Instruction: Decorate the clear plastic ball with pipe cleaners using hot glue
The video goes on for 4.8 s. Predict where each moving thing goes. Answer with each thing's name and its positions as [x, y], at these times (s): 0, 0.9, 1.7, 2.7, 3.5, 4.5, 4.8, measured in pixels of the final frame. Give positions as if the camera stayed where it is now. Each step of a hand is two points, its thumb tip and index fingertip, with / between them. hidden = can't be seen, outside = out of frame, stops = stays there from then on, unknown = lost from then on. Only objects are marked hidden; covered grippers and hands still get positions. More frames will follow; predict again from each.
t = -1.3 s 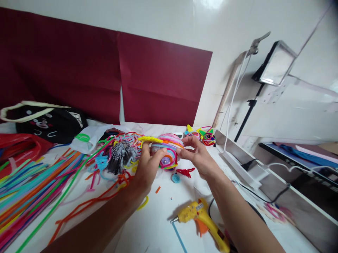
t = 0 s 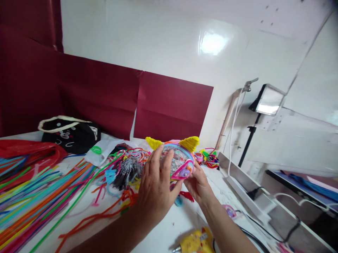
decorated plastic ball with yellow horns: [176, 160] [181, 161] [179, 161] [187, 159] [188, 161] [193, 162] [193, 161]
left hand: [177, 173]/[172, 151] [181, 179]/[180, 155] [166, 166]/[169, 150] [167, 163]/[157, 150] [162, 159]/[166, 159] [170, 161]/[158, 168] [173, 159]/[156, 166]
right hand: [191, 168]/[186, 156] [194, 166]/[187, 153] [195, 166]/[184, 151] [205, 164]/[191, 153] stops

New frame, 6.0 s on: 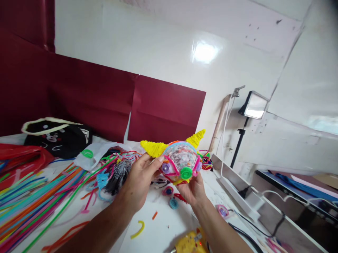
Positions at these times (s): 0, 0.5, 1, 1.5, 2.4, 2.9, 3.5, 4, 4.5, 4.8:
decorated plastic ball with yellow horns: [181, 162] [182, 162] [180, 160] [182, 153] [203, 144] [204, 145] [188, 149] [186, 152] [189, 152] [188, 154]
left hand: [167, 156]/[165, 153] [169, 157]/[165, 154] [166, 155]/[163, 156] [168, 149]/[164, 149] [187, 136]/[189, 135] [192, 137]/[192, 137] [177, 141]/[178, 141] [171, 138]/[175, 143] [190, 156]/[181, 148] [197, 169]/[179, 152]
right hand: [193, 165]/[181, 156] [193, 166]/[182, 156] [191, 165]/[181, 156] [199, 160]/[189, 149] [222, 154]/[208, 147] [219, 153]/[206, 147] [203, 156]/[194, 151] [200, 157]/[191, 153] stops

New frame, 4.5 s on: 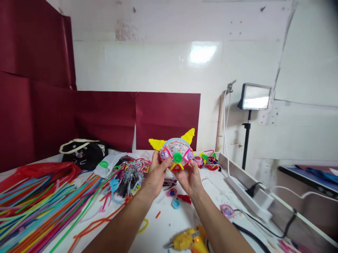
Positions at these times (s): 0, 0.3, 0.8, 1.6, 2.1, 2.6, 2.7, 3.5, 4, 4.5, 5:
decorated plastic ball with yellow horns: [176, 154] [175, 155] [173, 156] [165, 149] [164, 150] [163, 151] [163, 154] [161, 184] [162, 194] [165, 199] [167, 198]
left hand: [172, 157]/[168, 151] [178, 167]/[166, 154] [178, 169]/[161, 150] [158, 155]/[158, 143] [158, 153]/[159, 143] [160, 154]/[157, 145] [163, 160]/[154, 147] [165, 208]/[149, 178] [158, 204]/[156, 180] [150, 192]/[155, 176] [156, 197]/[156, 179]
right hand: [189, 158]/[181, 150] [188, 159]/[181, 152] [185, 159]/[177, 154] [179, 156]/[177, 154] [180, 157]/[177, 154] [186, 151]/[181, 153] [190, 150]/[187, 151] [167, 191]/[173, 178] [171, 200]/[175, 187] [172, 202]/[178, 191] [170, 204]/[178, 190]

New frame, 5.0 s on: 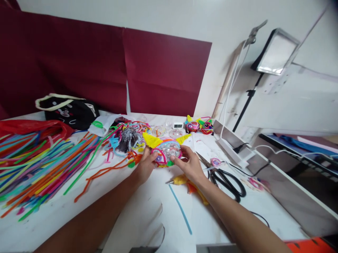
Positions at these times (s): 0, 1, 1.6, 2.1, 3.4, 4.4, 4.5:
decorated plastic ball with yellow horns: [167, 153] [156, 149] [160, 150] [164, 152] [166, 159] [165, 163] [165, 164]
left hand: [158, 151]/[156, 137] [144, 145]/[153, 141] [147, 146]/[155, 145] [154, 148]/[158, 140] [159, 153]/[161, 146] [156, 149]/[156, 143] [154, 148]/[153, 142]
right hand: [171, 156]/[177, 147] [173, 160]/[178, 142] [174, 159]/[177, 145] [173, 158]/[176, 147] [174, 164]/[176, 154] [177, 163]/[181, 157] [178, 164]/[182, 159]

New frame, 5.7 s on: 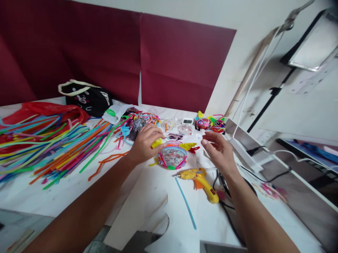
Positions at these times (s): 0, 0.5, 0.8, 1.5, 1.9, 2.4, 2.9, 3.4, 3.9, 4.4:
short orange pipe cleaner: [115, 155] [115, 155] [115, 155] [115, 155] [115, 155] [115, 155] [121, 153] [127, 151] [132, 149] [127, 135]
long orange pipe cleaner: [111, 160] [111, 160] [111, 160] [111, 160] [111, 160] [111, 160] hidden hidden hidden [121, 154]
left hand: [166, 144]/[166, 141] [170, 149]/[170, 146] [170, 149]/[173, 148] [169, 150]/[179, 146] [166, 144]/[172, 141] [148, 128]/[152, 125] [138, 128]/[142, 126] [135, 145]/[136, 145] [130, 150]/[130, 152] [127, 137]/[127, 138]
right hand: [201, 140]/[204, 134] [205, 141]/[208, 134] [207, 141]/[208, 135] [185, 161]/[179, 159] [184, 163]/[179, 160] [182, 164]/[177, 161] [180, 166]/[177, 161] [182, 166]/[178, 160] [181, 168]/[176, 163] [182, 167]/[176, 162]

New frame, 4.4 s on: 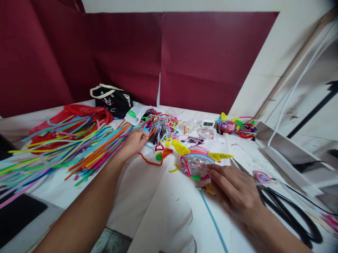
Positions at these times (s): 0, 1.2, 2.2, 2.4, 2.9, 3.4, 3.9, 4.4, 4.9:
short orange pipe cleaner: [148, 136] [195, 183] [200, 179] [201, 180] [205, 178] [212, 180] [222, 189] [221, 192] [224, 203]
long orange pipe cleaner: [142, 155] [136, 151] stops
left hand: [148, 138]/[148, 140] [192, 161]/[187, 165] [185, 158]/[179, 169] [185, 158]/[180, 168] [187, 157]/[183, 163] [192, 156]/[184, 160] [196, 162]/[188, 165] [195, 169]/[192, 177] [191, 165]/[191, 178]
right hand: [212, 180]/[206, 173] [205, 212]/[199, 207] [218, 175]/[213, 172] [215, 173]/[213, 165] [218, 169]/[219, 161] [221, 174]/[222, 164] [227, 193]/[216, 188] [225, 196]/[215, 188] [224, 211]/[216, 201]

